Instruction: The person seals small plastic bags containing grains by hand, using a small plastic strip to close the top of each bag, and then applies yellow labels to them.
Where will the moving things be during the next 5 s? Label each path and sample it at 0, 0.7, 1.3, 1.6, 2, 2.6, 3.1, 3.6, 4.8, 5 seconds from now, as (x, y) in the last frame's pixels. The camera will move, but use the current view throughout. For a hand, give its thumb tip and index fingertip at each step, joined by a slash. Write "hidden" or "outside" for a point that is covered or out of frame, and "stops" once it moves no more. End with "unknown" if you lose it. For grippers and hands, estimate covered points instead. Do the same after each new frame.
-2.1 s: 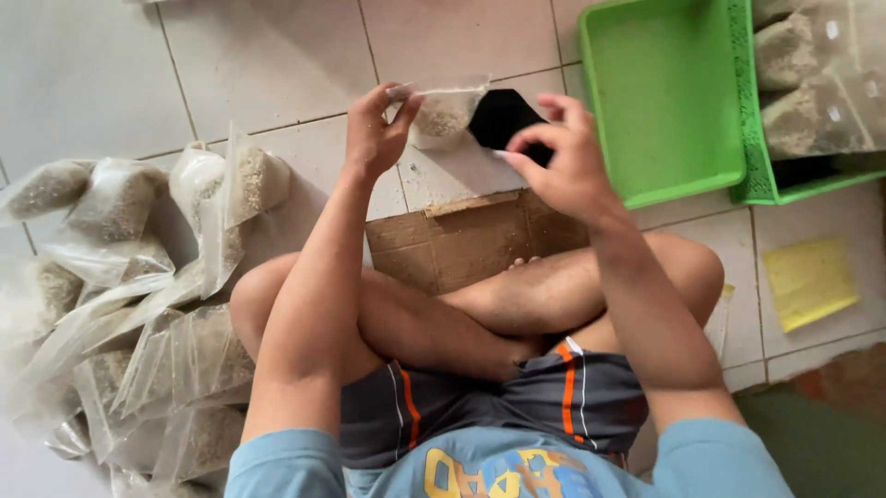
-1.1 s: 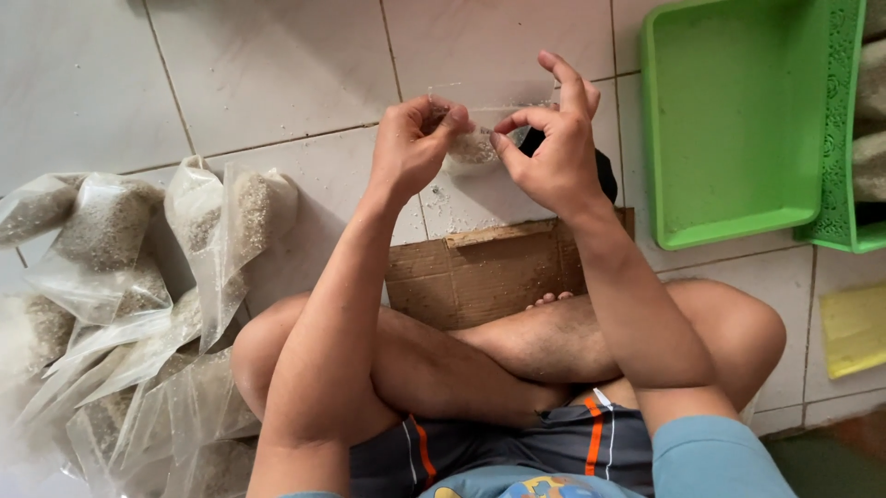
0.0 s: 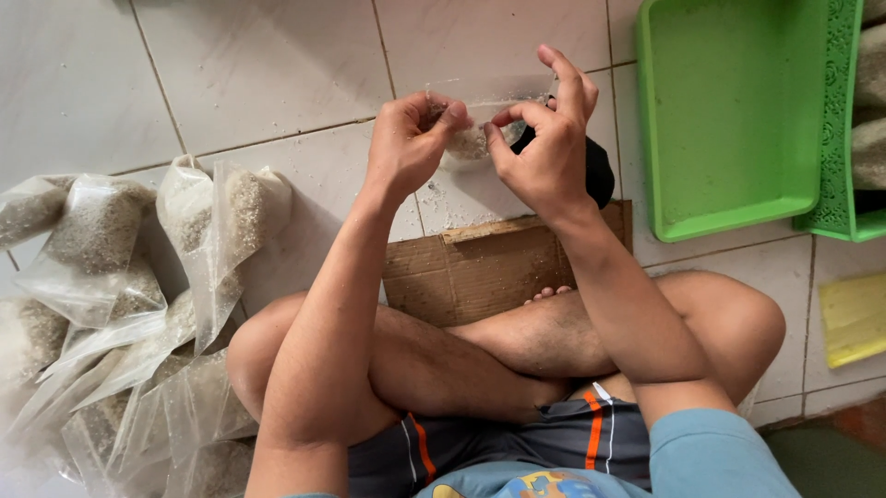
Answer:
small clear bag of grains: (471, 136) (481, 136) (488, 136) (489, 139) (490, 141) (492, 140) (489, 137) (488, 137) (585, 160) (803, 221)
left hand: (463, 109)/(465, 118) (475, 116)/(472, 124) (480, 140)/(445, 63) (483, 143)/(450, 67) (480, 147)/(456, 72) (479, 151)/(461, 69) (476, 157)/(454, 59) (472, 153)/(446, 56) (427, 212)/(435, 121) (396, 210)/(402, 140)
right hand: (490, 127)/(500, 130) (484, 142)/(517, 71) (490, 141)/(517, 76) (487, 144)/(518, 73) (492, 155)/(521, 71) (484, 156)/(531, 59) (478, 154)/(561, 45) (481, 150)/(566, 43) (734, 99)/(715, 117) outside/(885, 205)

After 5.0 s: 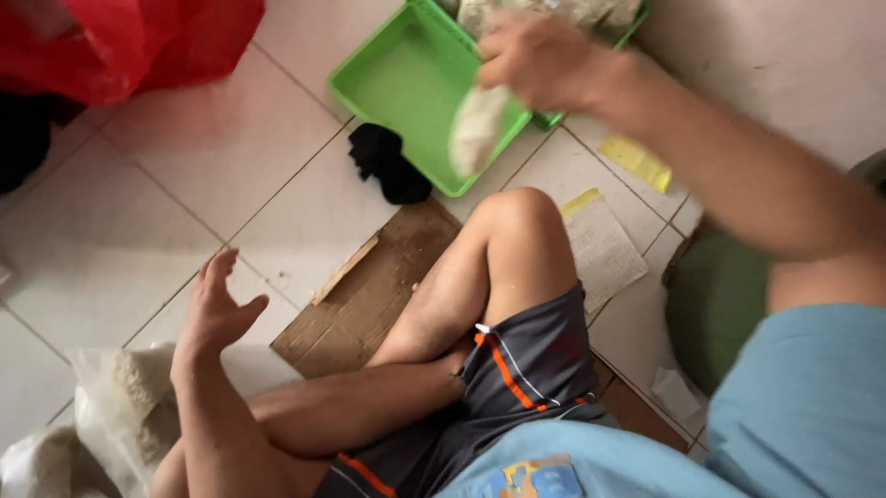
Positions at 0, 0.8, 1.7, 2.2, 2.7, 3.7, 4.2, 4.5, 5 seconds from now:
small clear bag of grains: (478, 127) (587, 70) (597, 14) (593, 13) (589, 11) (601, 39) stops
small clear bag of grains: (138, 360) (138, 360) (138, 360) (138, 360) (124, 351) (157, 314) (202, 275) (233, 258) (250, 250)
left hand: (261, 302)/(232, 252) (260, 309)/(229, 276) (91, 429)/(171, 354) (133, 308)/(139, 296) (138, 380)/(99, 386) (91, 316)/(109, 328) (144, 265)/(167, 270) (185, 254)/(198, 263) (204, 346)/(181, 335)
right hand: (505, 78)/(492, 88) (643, 24)/(634, 27) (604, 58)/(603, 50) unknown

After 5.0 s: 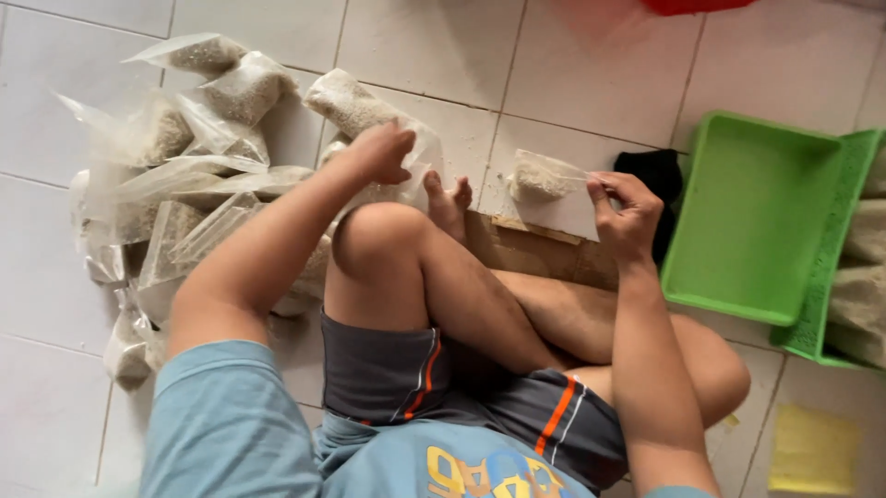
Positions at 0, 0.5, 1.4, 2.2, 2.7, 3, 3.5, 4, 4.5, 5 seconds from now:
small clear bag of grains: (544, 178) (542, 170) (550, 169) (556, 176) (556, 176) (556, 176) (554, 179) (567, 165) (580, 172) (574, 165)
larger clear bag of grains: (363, 113) (366, 106) (376, 114) (294, 114) (303, 119) stops
black cloth: (656, 183) (656, 183) (656, 183) (656, 183) (656, 183) (656, 183) (656, 183) (656, 183) (631, 195) (609, 165)
left hand: (404, 174)/(402, 150) (393, 160)/(404, 141) (392, 170)/(388, 169) (230, 114)/(217, 109) (323, 148)/(300, 123) (411, 175)/(410, 151) (516, 156)/(516, 150) (549, 148)/(548, 149) (570, 163)/(581, 143) (606, 183)/(582, 129)
right hand: (589, 181)/(594, 180) (593, 174)/(598, 174) (578, 208)/(610, 171) (581, 234)/(596, 207) (641, 275)/(649, 266) (638, 275)/(646, 256) (619, 199)/(628, 183) (627, 166)/(637, 156) (669, 177)/(674, 180) (666, 171)/(667, 144)

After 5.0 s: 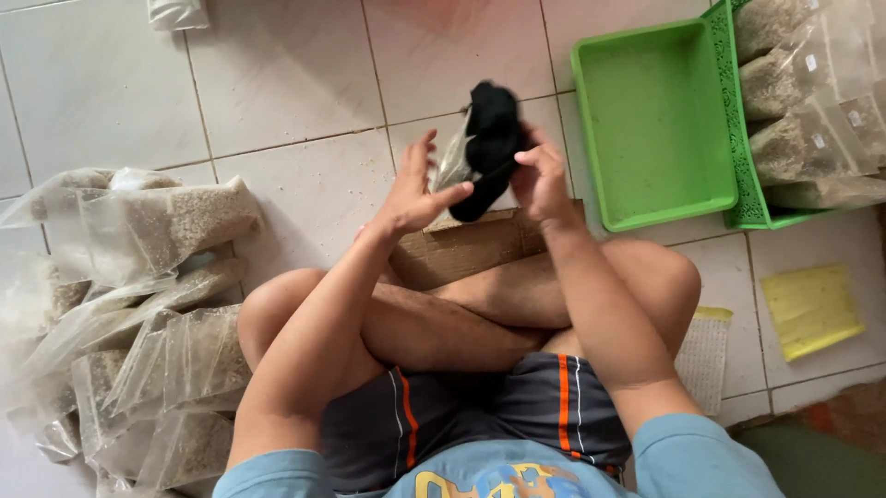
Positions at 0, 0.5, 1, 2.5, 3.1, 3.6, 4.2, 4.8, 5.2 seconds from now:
small clear bag of grains: (451, 163) (437, 173) (436, 162) (446, 180) (433, 170) (427, 165) (432, 163) (442, 181) (445, 185)
black cloth: (489, 145) (451, 163) (448, 173) (473, 195) (455, 182) (457, 175) (461, 181) (470, 194) (472, 202)
left hand: (468, 182)/(433, 134) (409, 135)/(428, 126) (418, 133)/(438, 125) (446, 156)/(451, 149) (420, 138)/(443, 140) (404, 128)/(433, 135) (410, 130)/(439, 134) (433, 157)/(427, 171) (435, 157)/(432, 163)
right hand: (518, 147)/(510, 119) (439, 196)/(444, 143) (457, 175)/(450, 159) (480, 140)/(463, 163) (433, 164)/(452, 137) (434, 179)/(445, 140) (448, 154)/(461, 135) (469, 145)/(461, 163) (458, 144)/(459, 172)

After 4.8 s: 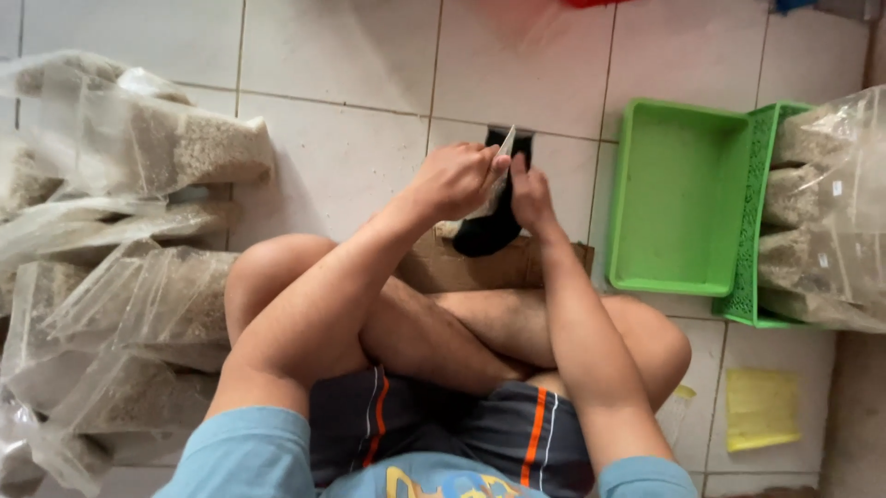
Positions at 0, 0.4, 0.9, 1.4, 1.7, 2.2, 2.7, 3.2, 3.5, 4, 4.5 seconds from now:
small clear bag of grains: (489, 187) (491, 192) (492, 187) (492, 180) (501, 170) (498, 170) (498, 159) (486, 149) (478, 158) (475, 172) (474, 169)
black cloth: (498, 208) (499, 215) (497, 215) (506, 192) (500, 205) (499, 223) (501, 217) (502, 217) (516, 190) (507, 186) (509, 180)
left hand: (507, 162)/(487, 173) (507, 163)/(494, 167) (505, 168)/(501, 160) (507, 162)/(512, 147) (501, 154)/(515, 148) (473, 133)/(485, 149) (468, 117)/(493, 137) (433, 92)/(476, 96) (477, 125)/(493, 134) (470, 135)/(492, 140) (481, 140)/(463, 110)
right hand: (527, 161)/(508, 176) (519, 156)/(505, 183) (520, 159)/(495, 180) (539, 162)/(515, 172) (534, 160)/(514, 183) (529, 158)/(515, 175) (545, 167)/(509, 167) (539, 166)/(516, 170) (564, 157)/(536, 155) (490, 191)/(471, 183) (538, 173)/(501, 153)

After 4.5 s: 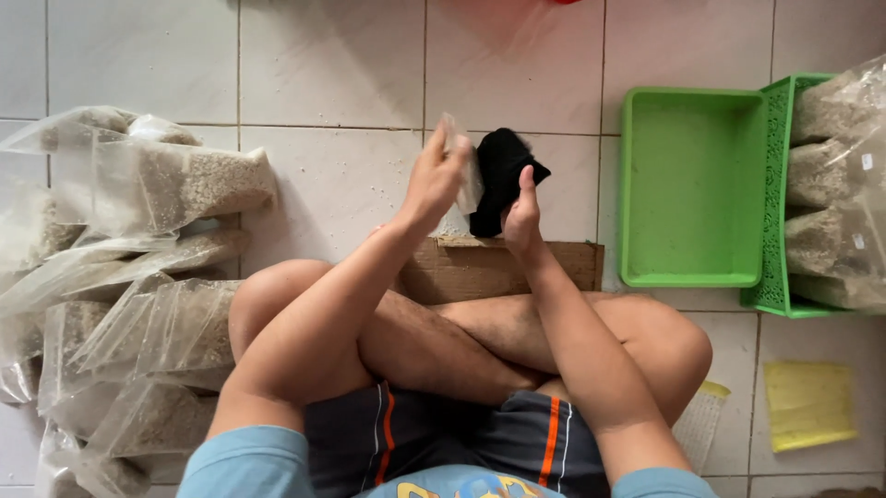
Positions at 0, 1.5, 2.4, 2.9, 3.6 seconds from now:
small clear bag of grains: (464, 169) (498, 174) (513, 162) (491, 128) (495, 119)
black cloth: (501, 177) (531, 164) (506, 199) (510, 187) (489, 181)
left hand: (467, 140)/(449, 111) (494, 167)/(500, 164) (505, 153)/(514, 152) (500, 149)/(505, 149) (479, 125)/(499, 139)
right hand: (529, 167)/(491, 150) (542, 179)/(514, 155) (529, 159)/(485, 175) (531, 176)/(498, 168) (496, 184)/(473, 167)

